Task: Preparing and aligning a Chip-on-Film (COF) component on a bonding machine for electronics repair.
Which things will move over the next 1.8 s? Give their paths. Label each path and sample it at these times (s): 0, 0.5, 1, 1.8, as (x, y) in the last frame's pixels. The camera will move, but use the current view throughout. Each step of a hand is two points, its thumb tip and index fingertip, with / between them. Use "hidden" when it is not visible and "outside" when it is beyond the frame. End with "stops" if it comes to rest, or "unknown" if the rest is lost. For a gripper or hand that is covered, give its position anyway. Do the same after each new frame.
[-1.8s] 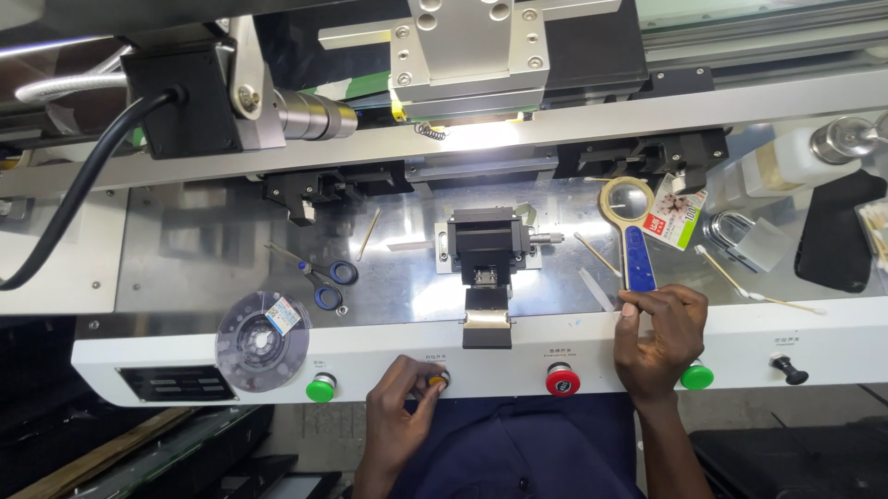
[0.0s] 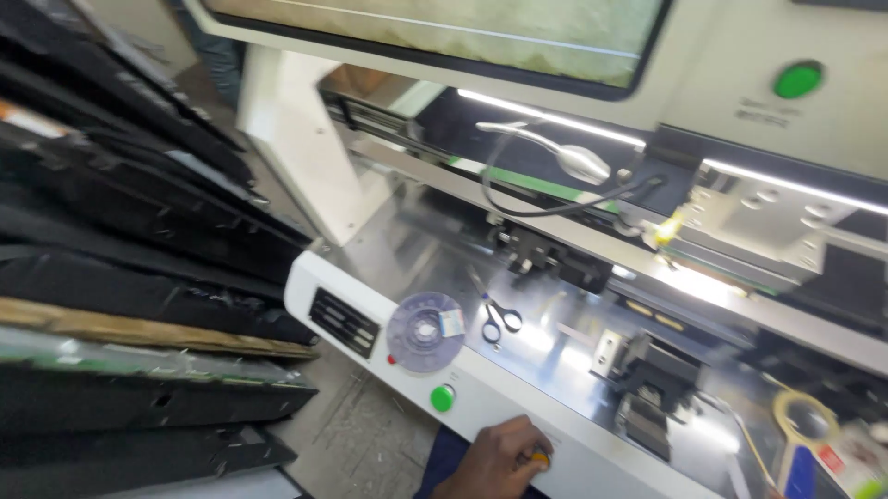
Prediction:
left hand: (543, 463)/(546, 455) (546, 465)/(552, 460) (541, 466)/(550, 456) (541, 464)/(529, 446)

